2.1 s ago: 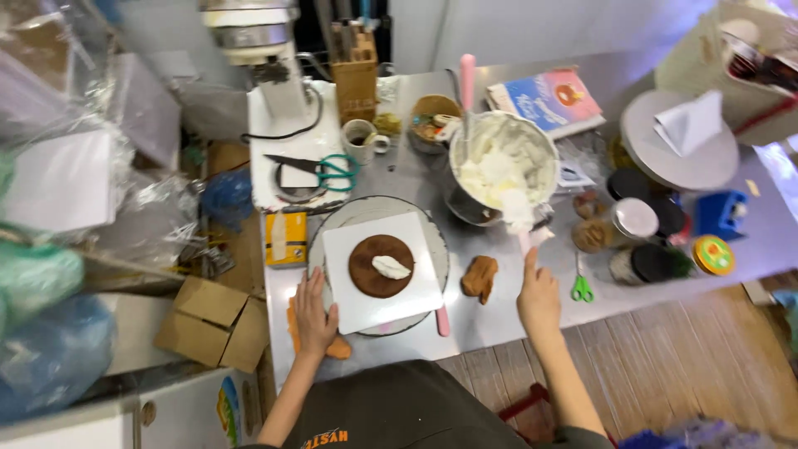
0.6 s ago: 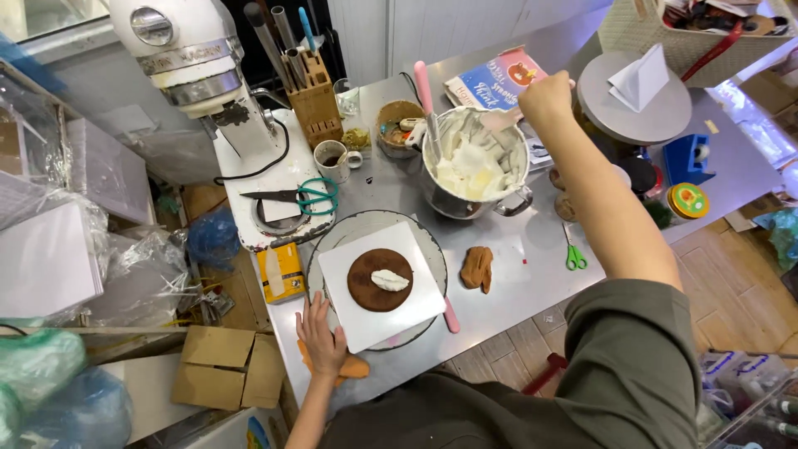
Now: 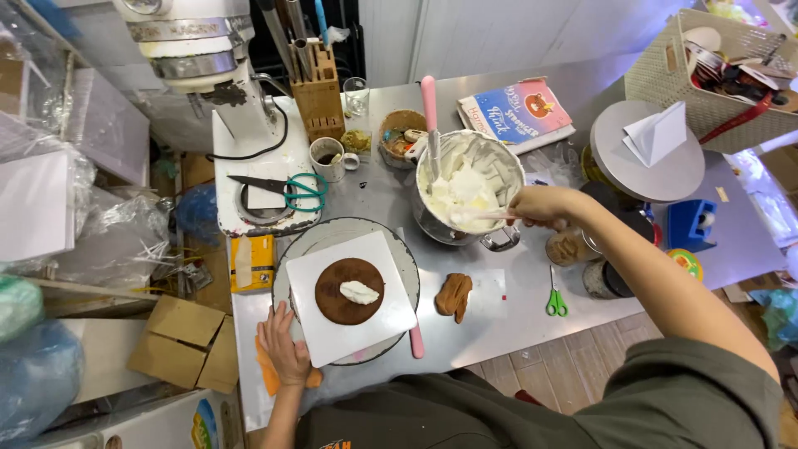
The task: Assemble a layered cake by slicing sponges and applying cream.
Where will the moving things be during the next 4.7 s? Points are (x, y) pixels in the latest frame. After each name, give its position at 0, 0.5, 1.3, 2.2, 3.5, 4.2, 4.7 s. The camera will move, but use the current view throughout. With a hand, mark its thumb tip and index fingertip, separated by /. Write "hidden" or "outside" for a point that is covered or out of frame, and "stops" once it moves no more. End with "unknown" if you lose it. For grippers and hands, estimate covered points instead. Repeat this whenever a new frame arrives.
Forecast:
pink rubber spatula: (494, 215) (523, 153) (519, 158) (505, 199) (467, 258) (551, 227) (471, 168)
left hand: (300, 335)/(291, 310) (298, 335)/(293, 310) (296, 337)/(291, 311) (291, 340)/(286, 314) (315, 323)/(298, 313) (311, 313)/(295, 303) (305, 319)/(291, 308)
right hand: (520, 217)/(518, 228) (549, 144)/(549, 147) (543, 147)/(542, 149) (523, 199)/(531, 205) (484, 277)/(478, 268) (587, 254)/(589, 244) (482, 152)/(485, 155)

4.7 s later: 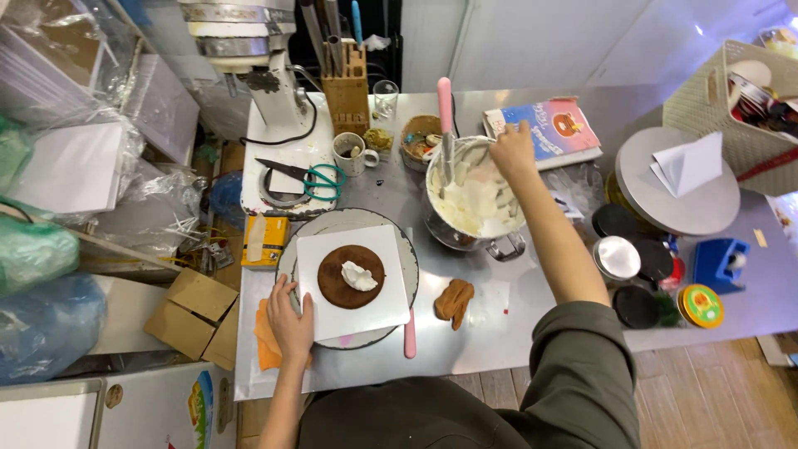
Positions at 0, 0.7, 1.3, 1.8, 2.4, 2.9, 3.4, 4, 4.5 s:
long palette knife with pink handle: (410, 319) (410, 319) (410, 319) (444, 314) (594, 184) (564, 191) (511, 201) (530, 226) (384, 338)
left hand: (307, 297)/(295, 285) (313, 292)/(299, 280) (324, 292)/(306, 277) (325, 293)/(307, 278) (325, 292)/(307, 277) (325, 291)/(308, 276) (324, 290)/(307, 275) (322, 291)/(307, 275) (325, 290)/(313, 273)
right hand: (499, 152)/(502, 155) (470, 308)/(467, 307) (438, 314)/(440, 287) (442, 326)/(443, 307) (591, 177)/(594, 176) (553, 195)/(562, 197) (503, 207)/(510, 204) (552, 239)/(562, 230) (441, 349)/(423, 328)

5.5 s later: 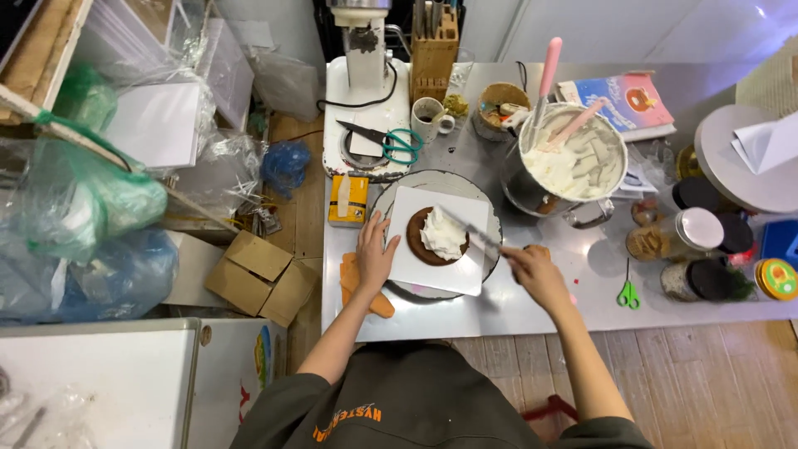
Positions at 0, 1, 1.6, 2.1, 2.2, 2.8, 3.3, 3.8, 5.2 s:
long palette knife with pink handle: (496, 246) (495, 255) (508, 246) (596, 194) (600, 211) (511, 240) outside outside outside
left hand: (398, 238)/(387, 222) (398, 249)/(384, 236) (399, 244)/(385, 232) (395, 244)/(379, 229) (393, 243)/(375, 227) (391, 255)/(373, 241) (261, 405)/(228, 415) outside outside
right hand: (511, 263)/(503, 250) (507, 265)/(501, 256) (514, 253)/(505, 244) (578, 229)/(581, 205) (584, 248)/(585, 225) (492, 281)/(486, 255) (367, 385)/(354, 381) (319, 440)/(307, 432) (268, 424)/(264, 417)

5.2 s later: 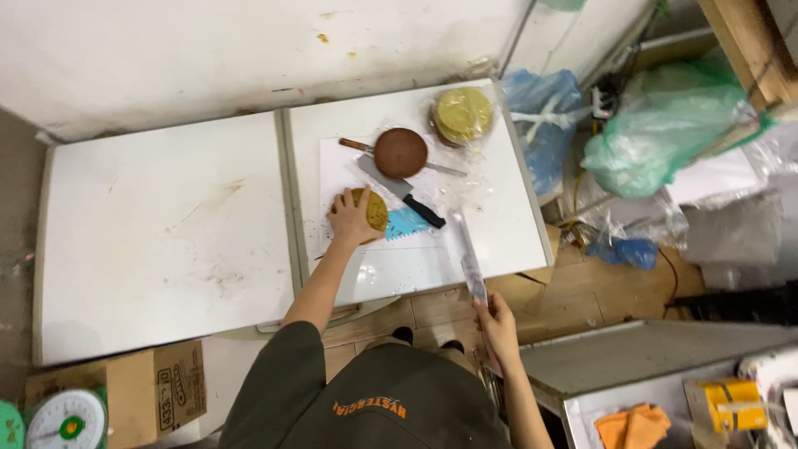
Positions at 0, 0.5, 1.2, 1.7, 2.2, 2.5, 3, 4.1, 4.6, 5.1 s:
long palette knife with pink handle: (476, 287) (630, 408) (648, 425) (648, 380) stops
green sponge layer with browned top: (362, 213) (372, 208) (358, 217) (370, 221) (373, 220) (371, 217) (369, 223) (370, 219) (378, 233) (374, 229)
black-handled kitchen knife: (403, 191) (403, 191) (403, 191) (403, 191) (411, 193) (421, 235) (416, 247) (397, 259) (417, 251) (409, 276)
left hand: (383, 239)/(369, 186) (380, 224)/(362, 173) (369, 232)/(344, 181) (392, 245)/(367, 192) (398, 243)/(377, 196) (398, 246)/(379, 198) (391, 207)/(381, 196) (388, 199)/(375, 193) (398, 225)/(367, 204) (404, 249)/(392, 210)
right hand: (477, 302)/(475, 294) (581, 410)/(613, 410) (610, 446)/(630, 432) (504, 306)/(505, 282) (442, 219)/(436, 199) (442, 265)/(440, 267) (433, 274)/(430, 277) (406, 285)/(408, 287) (431, 280)/(429, 282) (421, 302)/(421, 301)

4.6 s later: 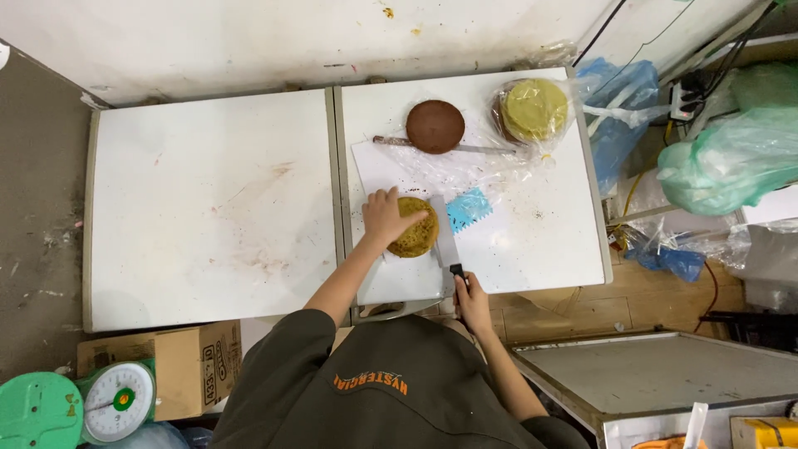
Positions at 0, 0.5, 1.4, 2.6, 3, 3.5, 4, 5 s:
green sponge layer with browned top: (409, 227) (407, 224) (403, 219) (413, 222) (415, 219) (416, 219) (426, 241) (432, 228)
black-handled kitchen knife: (450, 251) (439, 275) (445, 270) (453, 287) (444, 264) (436, 253) (452, 273) (454, 269)
left hand: (428, 216)/(395, 189) (432, 242)/(423, 200) (421, 244)/(404, 195) (420, 254)/(418, 202) (435, 242)/(401, 203) (425, 239)/(395, 212) (414, 271)/(434, 230) (430, 226)/(398, 200)
right hand: (457, 278)/(454, 279) (445, 299)/(444, 297) (456, 297)/(453, 297) (465, 317)/(465, 324) (447, 286)/(446, 289) (435, 266)/(434, 269) (456, 288)/(453, 290) (457, 286)/(453, 286)

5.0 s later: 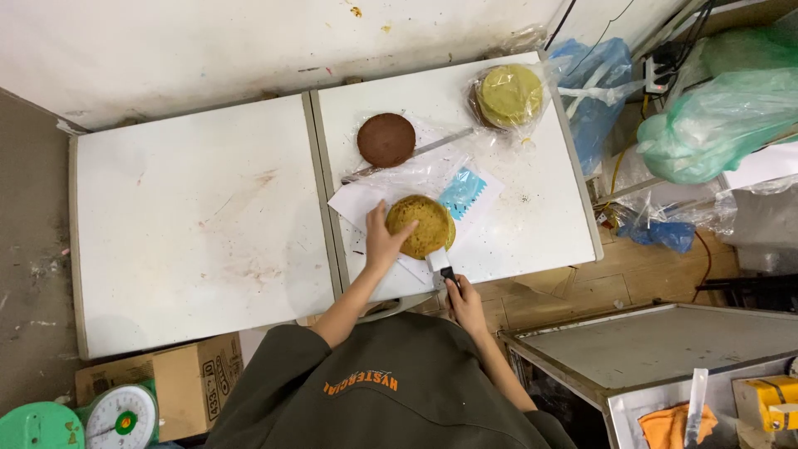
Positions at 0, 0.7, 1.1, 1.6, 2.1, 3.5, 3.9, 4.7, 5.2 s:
long palette knife with pink handle: (693, 424) (693, 424) (693, 424) (693, 424) (693, 424) (693, 424) (693, 424) outside (789, 426)
white square cake board: hidden hidden outside outside outside outside outside outside (760, 435)
round grey cake turntable: hidden hidden outside outside outside outside outside outside (769, 438)
green sponge layer with browned top: (418, 226) (397, 221) (471, 256) (742, 429) outside outside stops
black-handled kitchen knife: (441, 264) (449, 192) (467, 153) stops
left hand: (416, 223)/(382, 201) (378, 217)/(377, 209) (442, 241)/(441, 229) (678, 365)/(672, 357) outside (698, 379)/(698, 364) (630, 382)/(630, 370) (707, 422)/(681, 379) (695, 391)/(678, 372)
right hand: (448, 281)/(445, 281) (453, 231)/(456, 205) (509, 247)/(490, 239) (708, 420)/(721, 412) outside outside outside outside outside

